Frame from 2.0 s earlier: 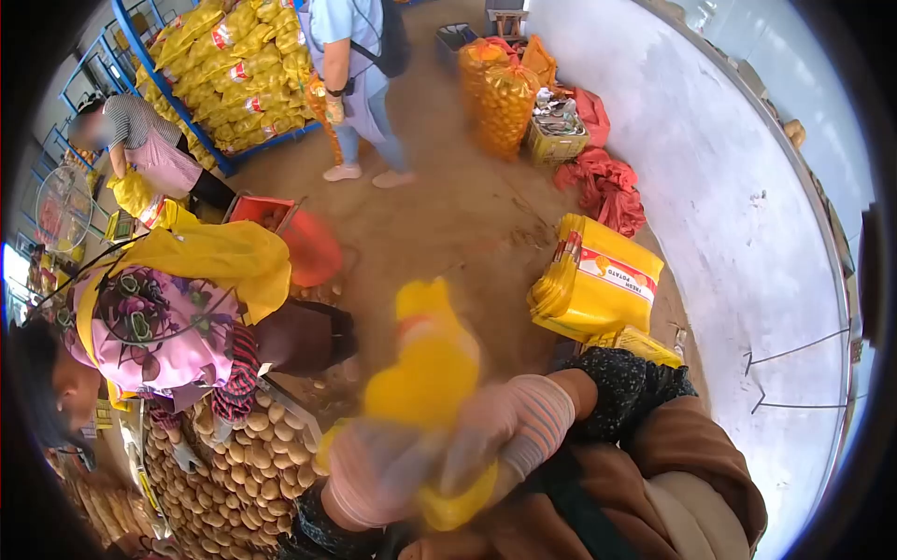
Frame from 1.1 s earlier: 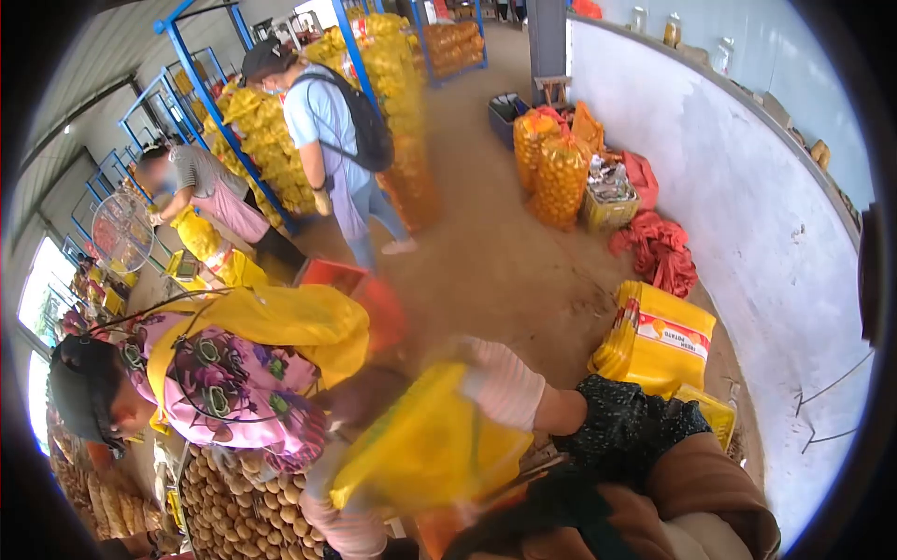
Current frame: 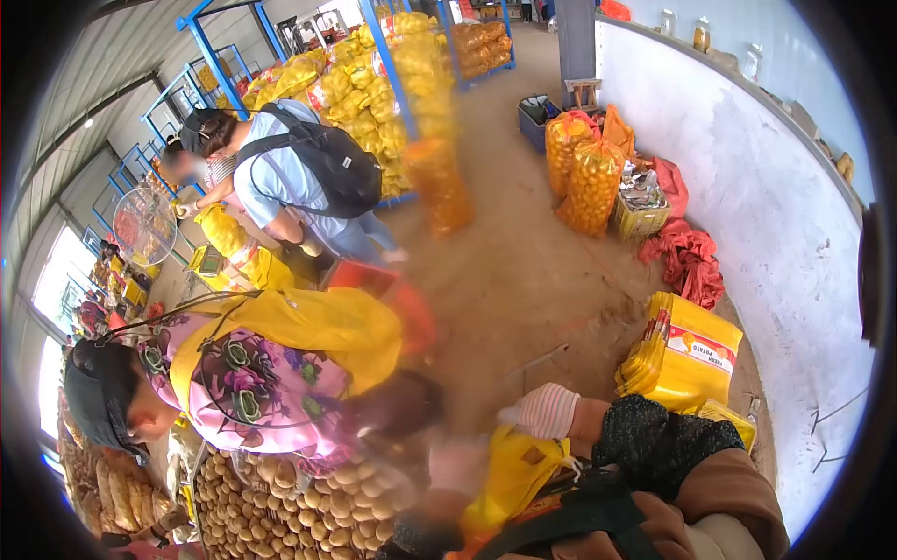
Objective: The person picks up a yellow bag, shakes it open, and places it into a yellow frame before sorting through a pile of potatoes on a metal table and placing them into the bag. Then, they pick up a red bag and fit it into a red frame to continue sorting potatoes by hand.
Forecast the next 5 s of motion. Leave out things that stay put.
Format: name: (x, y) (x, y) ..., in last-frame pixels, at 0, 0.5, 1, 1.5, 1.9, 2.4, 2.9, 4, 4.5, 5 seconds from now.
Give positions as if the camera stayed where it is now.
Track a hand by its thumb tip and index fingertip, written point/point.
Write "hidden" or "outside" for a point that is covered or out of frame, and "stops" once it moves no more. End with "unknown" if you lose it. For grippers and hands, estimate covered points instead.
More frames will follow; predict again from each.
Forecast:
yellow mesh bag: (512, 479) (560, 443) (546, 436) (548, 410) (529, 396) (518, 388) (525, 391) (529, 431) (534, 444) (533, 447)
left hand: (487, 458)/(479, 439) (531, 433)/(528, 421) (498, 447)/(496, 444) (496, 424)/(497, 418) (483, 401)/(481, 393) (476, 391)/(476, 383) (475, 395)/(477, 390) (488, 458)/(481, 456) (495, 474)/(487, 476) (502, 480)/(497, 482)
right hand: (517, 427)/(514, 418) (575, 399)/(567, 392) (583, 410)/(574, 405) (581, 387)/(576, 380) (567, 366)/(564, 358) (556, 362)/(553, 362) (552, 363)/(547, 358) (573, 441)/(573, 427) (577, 452)/(583, 434) (579, 453)/(583, 441)

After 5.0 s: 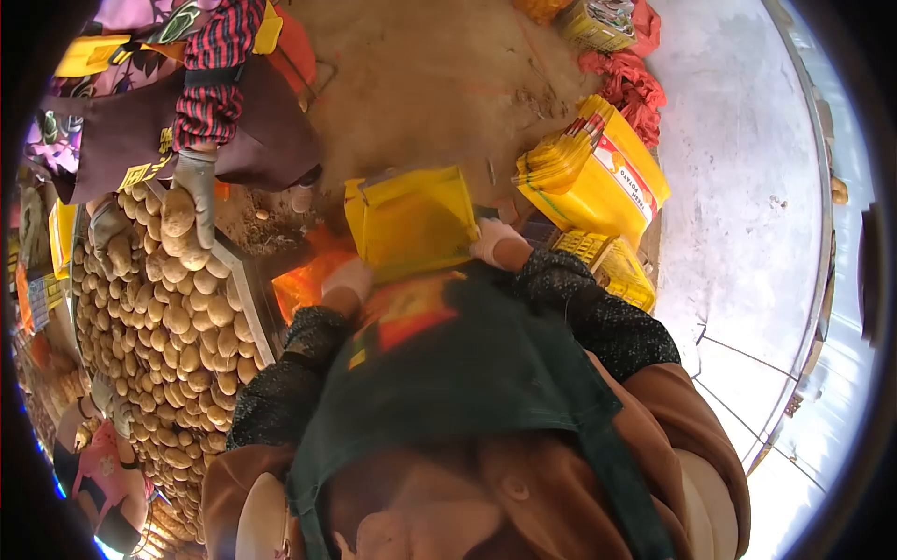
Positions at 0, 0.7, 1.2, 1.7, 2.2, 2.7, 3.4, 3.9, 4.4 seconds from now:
yellow mesh bag: (411, 220) (402, 197) stops
left hand: (367, 263)/(361, 264) (351, 271)/(352, 265) (370, 370)/(367, 365) (339, 479)/(326, 481) (276, 486)/(267, 488) (276, 473)/(280, 483) (284, 479)/(282, 476) (320, 509)/(317, 509) (393, 458)/(383, 465)
right hand: (470, 241)/(476, 226) (489, 222)/(497, 202) (475, 256)/(477, 247) (425, 335)/(419, 325) (256, 389)/(233, 383) (258, 376)/(236, 366) (268, 380)/(244, 374) stops

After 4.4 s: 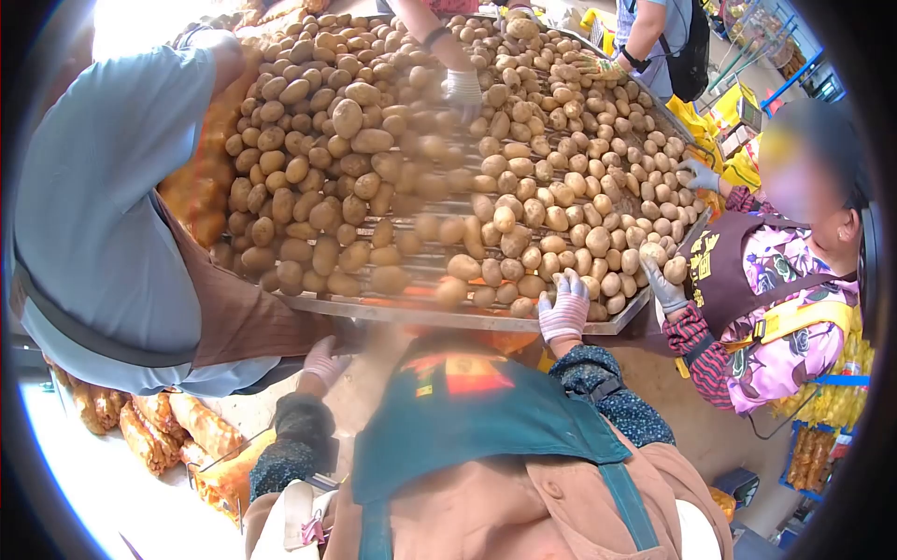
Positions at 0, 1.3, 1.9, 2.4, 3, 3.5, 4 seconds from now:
left hand: (340, 354)/(330, 336) (355, 85)/(339, 92) (368, 114)/(355, 105) (416, 105)/(397, 97) (428, 147)/(417, 124) (452, 178)/(429, 148) (448, 129)/(428, 106)
right hand: (544, 296)/(558, 276) (541, 279)/(550, 261) (546, 267)/(554, 252) (546, 273)/(553, 259) (557, 295)/(566, 275) (560, 298)/(571, 278) (567, 303)/(577, 282)

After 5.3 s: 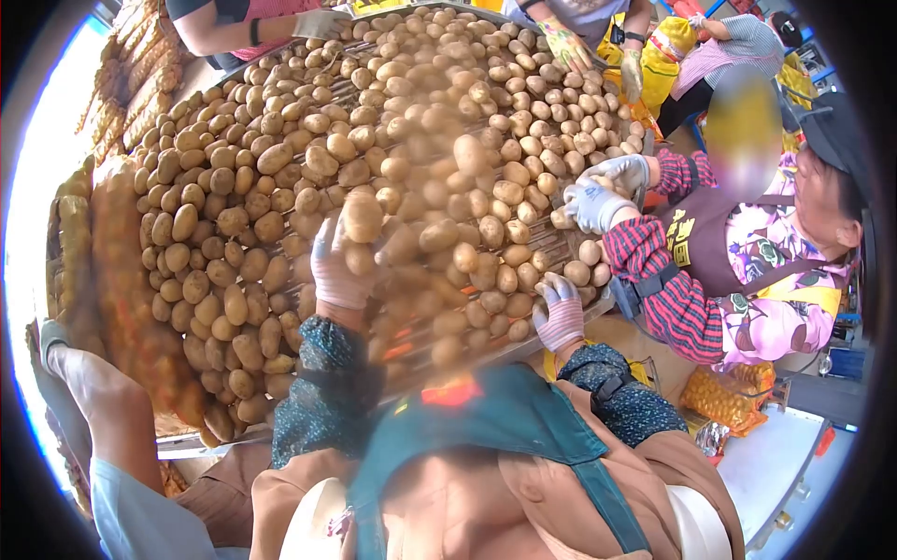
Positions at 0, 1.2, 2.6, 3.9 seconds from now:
large pale potato: (362, 216) (598, 187) hidden hidden
left hand: (349, 229)/(374, 208) (427, 311)/(422, 291) (418, 305)/(413, 298) (346, 258)/(324, 240)
right hand: (539, 308)/(539, 286) (612, 180)/(599, 174) (676, 104)/(670, 112) (409, 281)/(405, 232)

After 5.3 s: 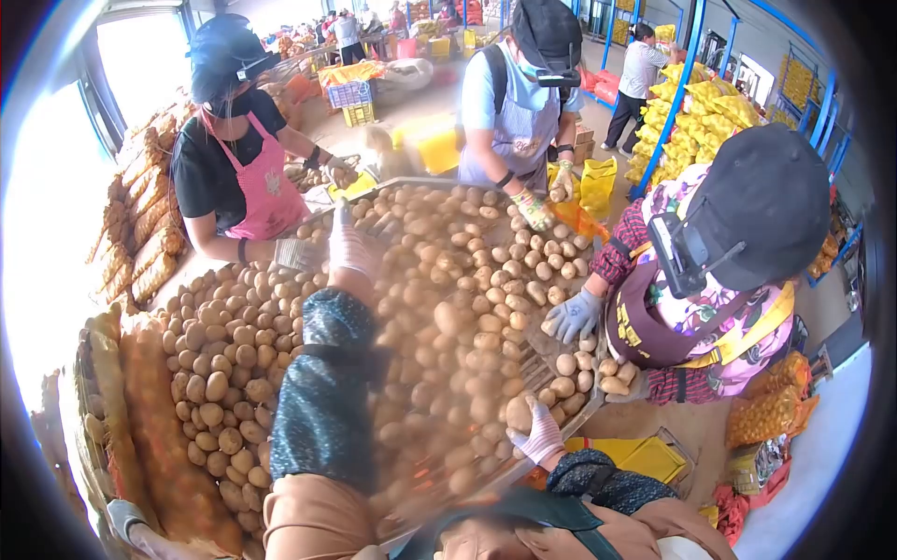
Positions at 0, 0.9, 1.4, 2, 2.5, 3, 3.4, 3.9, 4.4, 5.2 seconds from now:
large oval potato: (520, 413) (531, 421) (532, 423) (532, 439) (560, 480) (653, 497) hidden hidden hidden hidden
brown potato: hidden (364, 419) (360, 414) (447, 472) (530, 485) (633, 495) hidden hidden hidden hidden
large round potato: hidden hidden hidden hidden hidden hidden (424, 439) (426, 457) (448, 476) (441, 468)
left hand: (349, 205)/(372, 202) (344, 421)/(335, 410) (348, 405)/(352, 397) (428, 448)/(443, 443) (523, 468)/(525, 457) (468, 464)/(461, 446) (412, 458)/(407, 430) (420, 452)/(438, 444) (426, 470)/(440, 466) (420, 453)/(454, 450)
right hand: (509, 432)/(530, 398) (521, 436)/(538, 403) (517, 441)/(541, 404) (552, 423)/(521, 432) (580, 459)/(540, 464) (672, 488)/(656, 484) (658, 478)/(653, 480) (496, 490)/(492, 450) (444, 502)/(433, 463) (432, 480)/(431, 452)

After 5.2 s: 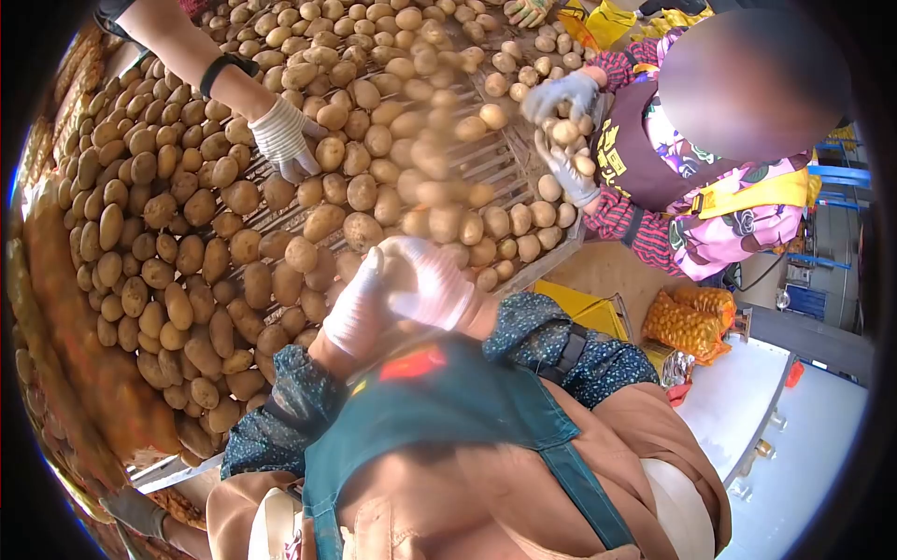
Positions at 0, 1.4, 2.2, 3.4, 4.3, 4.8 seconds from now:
large round potato: (399, 273) hidden (492, 191) (627, 331) hidden hidden
round brown potato: hidden hidden (427, 197) (586, 304) (599, 265) (476, 263)
brown potato: hidden hidden (416, 238) (571, 321) hidden hidden
left hand: (375, 246)/(418, 246) (364, 240)/(368, 201) (405, 173)/(433, 183) (588, 281)/(589, 295) (594, 255)/(577, 242) (493, 272)/(458, 235)
right hand: (387, 290)/(386, 248) (452, 200)/(455, 163) (498, 178)/(483, 174) (647, 323)/(636, 316) (608, 266)/(600, 244) (487, 244)/(479, 237)

